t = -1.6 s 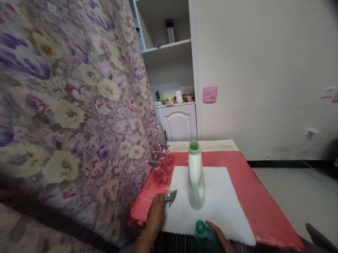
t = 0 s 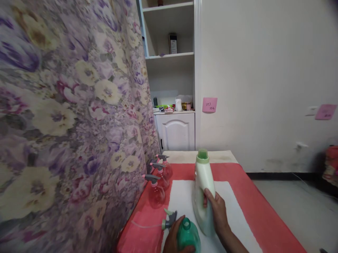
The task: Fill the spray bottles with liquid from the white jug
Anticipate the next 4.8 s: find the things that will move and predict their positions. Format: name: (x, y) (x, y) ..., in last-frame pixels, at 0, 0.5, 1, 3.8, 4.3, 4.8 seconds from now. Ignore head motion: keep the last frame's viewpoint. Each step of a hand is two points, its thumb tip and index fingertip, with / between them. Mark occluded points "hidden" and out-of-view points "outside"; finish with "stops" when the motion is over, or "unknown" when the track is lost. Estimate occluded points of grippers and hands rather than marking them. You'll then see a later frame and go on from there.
green translucent spray bottle: (188, 237) (192, 223) (197, 222) (198, 225) stops
white plastic jug with handle: (205, 197) (231, 208) (234, 211) (236, 211) (238, 210) (236, 212)
pale green jug cap: (203, 156) (224, 163) (228, 169) (231, 166) (203, 165) (138, 215)
left hand: (191, 250)/(184, 218) (194, 227)/(186, 204) (202, 236)/(190, 207) (242, 167)/(230, 151) (198, 157)/(196, 156) (142, 212)/(135, 206)
right hand: (206, 190)/(208, 204) (244, 204)/(247, 225) (248, 211)/(251, 231) (248, 213)/(249, 230) (250, 214)/(253, 234) (249, 216)/(254, 237)

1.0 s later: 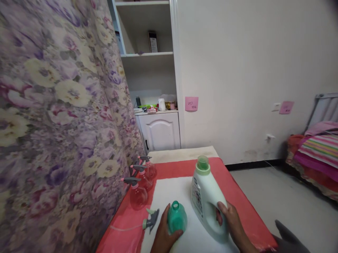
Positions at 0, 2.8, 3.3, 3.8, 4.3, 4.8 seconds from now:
pale green jug cap: (203, 165) (202, 163) (175, 164) (113, 222) (110, 244) (109, 243)
left hand: (180, 231)/(170, 206) (210, 163)/(202, 149) (170, 158)/(171, 156) (118, 218)/(110, 214) (114, 239)/(108, 232) unknown

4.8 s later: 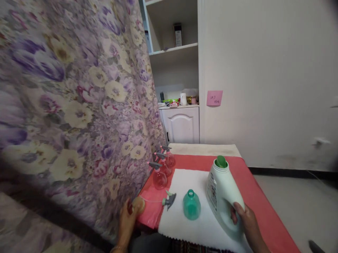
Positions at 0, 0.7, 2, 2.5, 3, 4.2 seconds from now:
white plastic jug with handle: (225, 198) (224, 197) (229, 204) (231, 203) (229, 202) (229, 198)
right hand: (234, 202)/(236, 219) (234, 202)/(235, 216) (231, 200)/(239, 206) (230, 202)/(238, 204) (227, 198)/(237, 200) (223, 194)/(237, 195)

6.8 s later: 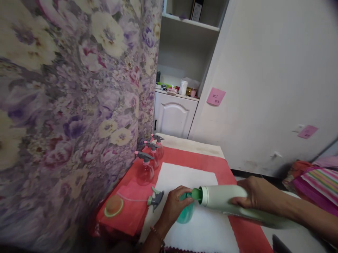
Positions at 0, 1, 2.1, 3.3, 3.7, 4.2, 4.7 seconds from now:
white plastic jug with handle: (237, 203) (237, 202) (238, 202) (238, 204) (239, 204) (240, 203) (240, 213)
right hand: (232, 199)/(241, 199) (232, 199)/(242, 199) (232, 198)/(243, 198) (232, 199)/(243, 198) (232, 198)/(243, 198) (232, 198)/(244, 198) (233, 201)/(243, 205)

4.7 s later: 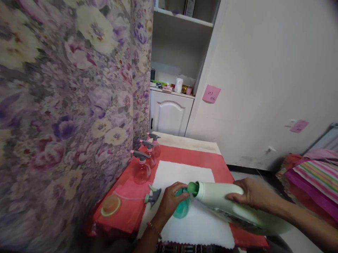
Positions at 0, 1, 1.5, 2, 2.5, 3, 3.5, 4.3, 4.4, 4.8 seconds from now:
green translucent spray bottle: (182, 205) (180, 203) (180, 203) (180, 202) (187, 208) (186, 207) (186, 207) (190, 216) (191, 220) (194, 226)
gray and green spray head with tube: (153, 197) (153, 197) (153, 197) (161, 189) (175, 178) (191, 170) (193, 170) (196, 194) (197, 197) (204, 199)
white plastic jug with handle: (233, 205) (205, 181) (206, 179) stops
left hand: (188, 194)/(190, 189) (170, 189)/(174, 186) (145, 204)/(154, 198) unknown
right hand: (227, 195)/(236, 198) (220, 181)/(218, 193) (220, 206)/(222, 197) (178, 215)/(183, 187) (187, 221)/(190, 194) (184, 221)/(189, 193) (184, 221)/(189, 193) (190, 234)/(190, 198) (192, 237)/(191, 200) (195, 243)/(192, 203)

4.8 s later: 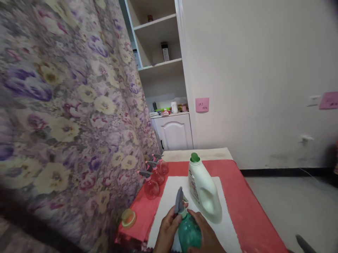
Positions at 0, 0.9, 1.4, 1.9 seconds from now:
green translucent spray bottle: (189, 233) (200, 250) outside (201, 252)
gray and green spray head with tube: (180, 202) (187, 216) (188, 220) (189, 221)
left hand: (182, 214)/(184, 204) (194, 231)/(192, 218) (195, 235)/(193, 222) (195, 236)/(192, 220)
right hand: (191, 249)/(188, 211) outside/(195, 224) outside/(195, 227) outside/(195, 227)

